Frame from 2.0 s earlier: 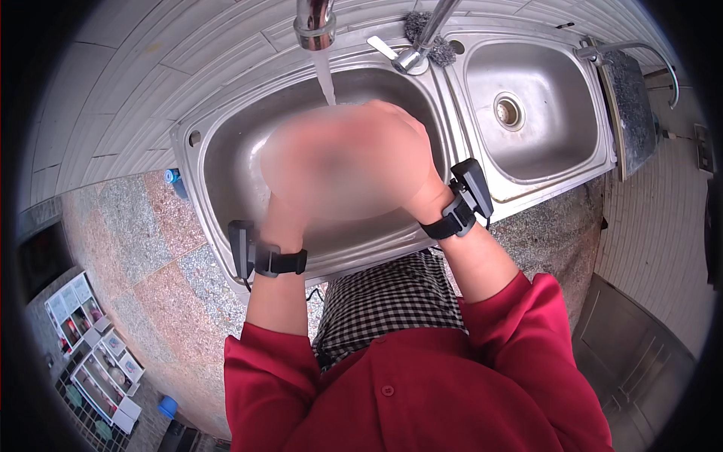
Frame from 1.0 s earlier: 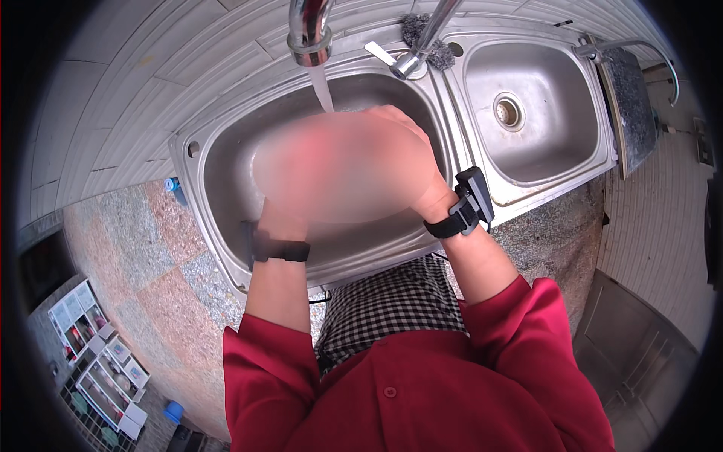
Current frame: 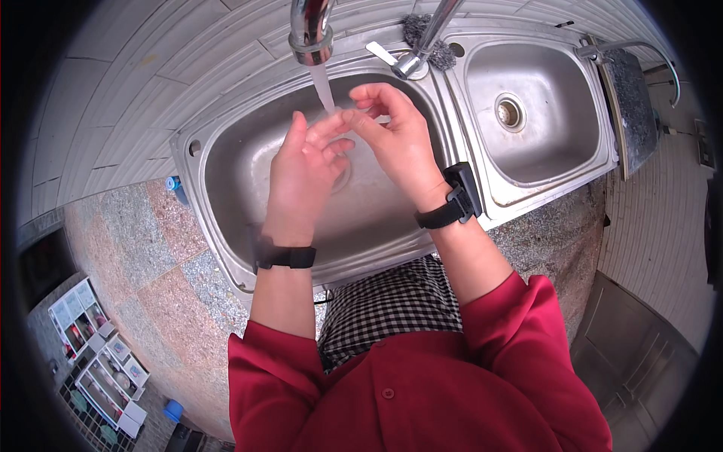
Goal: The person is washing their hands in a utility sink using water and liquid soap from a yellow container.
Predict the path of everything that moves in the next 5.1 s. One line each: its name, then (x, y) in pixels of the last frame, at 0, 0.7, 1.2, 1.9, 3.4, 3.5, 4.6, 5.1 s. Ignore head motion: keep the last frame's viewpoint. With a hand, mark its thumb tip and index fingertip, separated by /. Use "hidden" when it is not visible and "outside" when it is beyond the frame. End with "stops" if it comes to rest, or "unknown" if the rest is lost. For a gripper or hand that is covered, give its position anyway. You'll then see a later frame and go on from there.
left hand: (301, 113)/(340, 116) (343, 160)/(343, 116) (342, 171)/(343, 117) (339, 181)/(365, 154) (331, 167)/(349, 132) (331, 167)/(348, 131) (270, 109)/(333, 92) (272, 119)/(341, 97)
right hand: (351, 109)/(356, 109) (349, 119)/(352, 115) (373, 116)/(379, 113) (359, 115)/(363, 114) (365, 124)/(371, 125) (368, 122)/(373, 123) (349, 140)/(348, 124) (337, 127)/(340, 124)

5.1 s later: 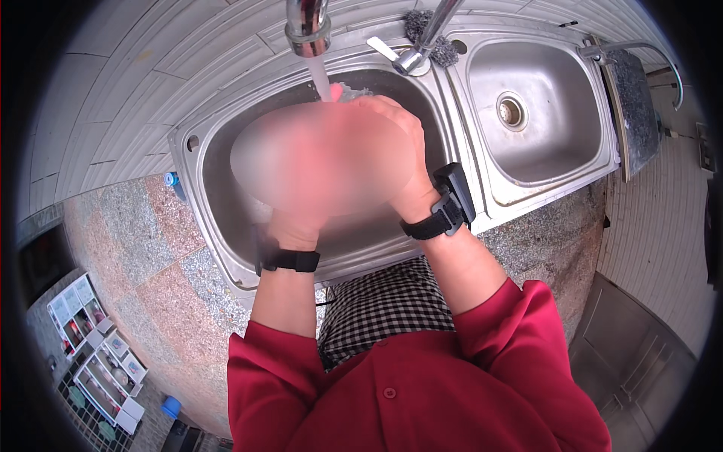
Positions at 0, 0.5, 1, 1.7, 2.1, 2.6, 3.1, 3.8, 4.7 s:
left hand: (270, 113)/(341, 92) (277, 124)/(334, 105) (262, 127)/(334, 106) (239, 112)/(299, 81) (225, 89)/(276, 57) unknown
right hand: (336, 122)/(339, 119) (334, 128)/(341, 131) (339, 130)/(346, 134) (331, 174)/(336, 164) (336, 164)/(347, 167) (338, 141)/(345, 146) (351, 129)/(358, 130) (343, 129)/(354, 133) (331, 95)/(347, 114)

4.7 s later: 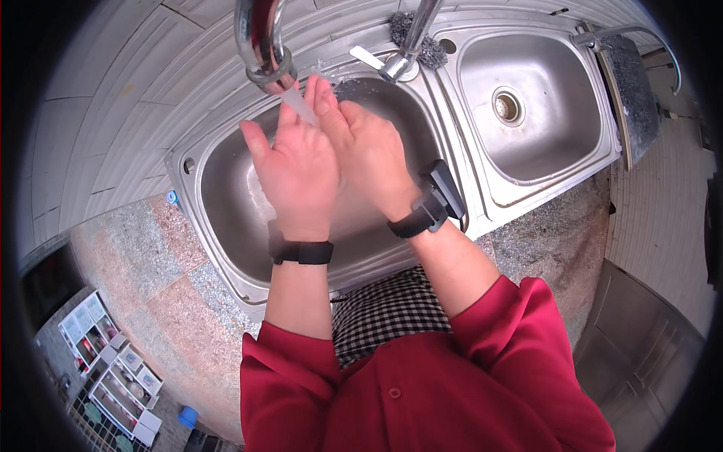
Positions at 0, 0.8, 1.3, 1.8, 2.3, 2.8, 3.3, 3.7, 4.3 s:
left hand: (242, 123)/(302, 78) (328, 131)/(316, 100) (333, 122)/(312, 90) (329, 122)/(323, 120) (323, 139)/(308, 152) (334, 145)/(305, 164) (336, 160)/(316, 153) (356, 174)/(307, 105) (266, 169)/(282, 116)
right hand: (323, 109)/(342, 127) (345, 111)/(348, 111) (343, 123)/(344, 129) (338, 128)/(336, 128) (342, 150)/(342, 139) (346, 144)/(355, 143) (342, 163)/(342, 154) (364, 125)/(357, 139) (332, 143)/(337, 137)

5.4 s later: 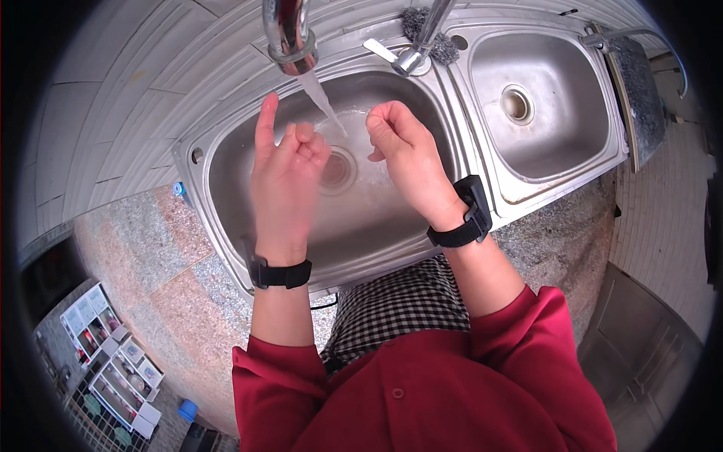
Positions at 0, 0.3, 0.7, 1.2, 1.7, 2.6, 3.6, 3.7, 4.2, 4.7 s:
chrome faucet lever: (381, 50) (381, 50) (381, 50) (381, 50) (381, 50) (381, 50) (351, 55) (346, 52) (351, 98) (189, 298)
left hand: (296, 129)/(275, 98) (304, 94)/(306, 67) (308, 96)/(326, 78) (312, 101)/(331, 87) (294, 108)/(334, 101) (263, 161)/(304, 123) (323, 144)/(333, 139) (319, 169)/(327, 166) (216, 313)/(219, 298) (233, 370)/(234, 366)
right hand: (368, 119)/(370, 129) (370, 126)/(371, 134) (313, 126)/(318, 116) (307, 131)/(316, 111) (320, 124)/(318, 120) (347, 122)/(336, 138) (367, 60)/(361, 31) (357, 57)/(348, 39) (391, 101)/(386, 73) (224, 321)/(228, 323)

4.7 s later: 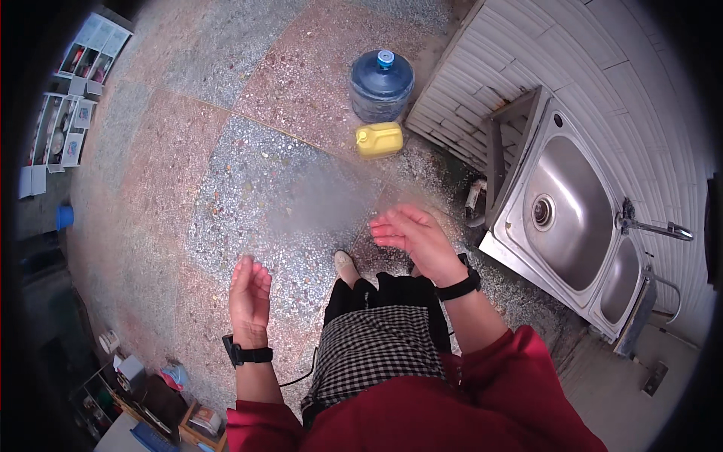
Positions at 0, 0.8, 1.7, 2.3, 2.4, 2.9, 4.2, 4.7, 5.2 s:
yellow soap container pump: (363, 136) (363, 136) (359, 137) (357, 139) (362, 138) (360, 140) (575, 239) hidden hidden
left hand: (245, 265)/(249, 261) (320, 174)/(330, 174) (353, 145)/(359, 147) (356, 151)/(361, 153) (355, 150)/(362, 151) (352, 151)/(360, 153) (604, 207)/(613, 216) (590, 253)/(605, 241) (612, 228)/(616, 233)
right hand: (392, 213)/(381, 218) (369, 133)/(370, 132) (360, 139)/(361, 137) (360, 140)/(361, 139) (361, 139)/(363, 136) (362, 136)/(365, 131) (580, 273)/(592, 233) (602, 267)/(597, 255) (618, 241)/(612, 222)

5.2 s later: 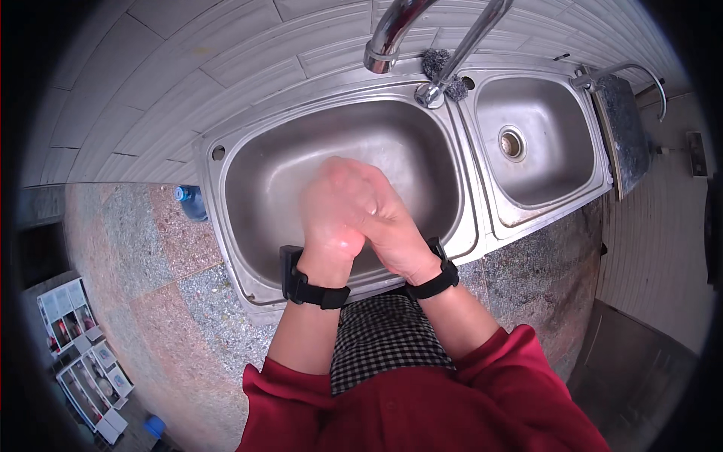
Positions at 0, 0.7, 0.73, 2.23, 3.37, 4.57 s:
steel wool scrubber: (444, 73) (444, 73) (444, 73) (442, 68) (355, 224) hidden
left hand: (341, 180)/(343, 185) (369, 202)/(372, 180) (381, 210)/(377, 182) (369, 185)/(357, 168) (306, 191)/(360, 172) (350, 256)/(355, 215)
right hand: (347, 197)/(343, 166) (377, 140)/(365, 159) (386, 132)/(375, 150) (451, 86)/(447, 62) (375, 208)/(368, 184) (364, 222)/(343, 211)

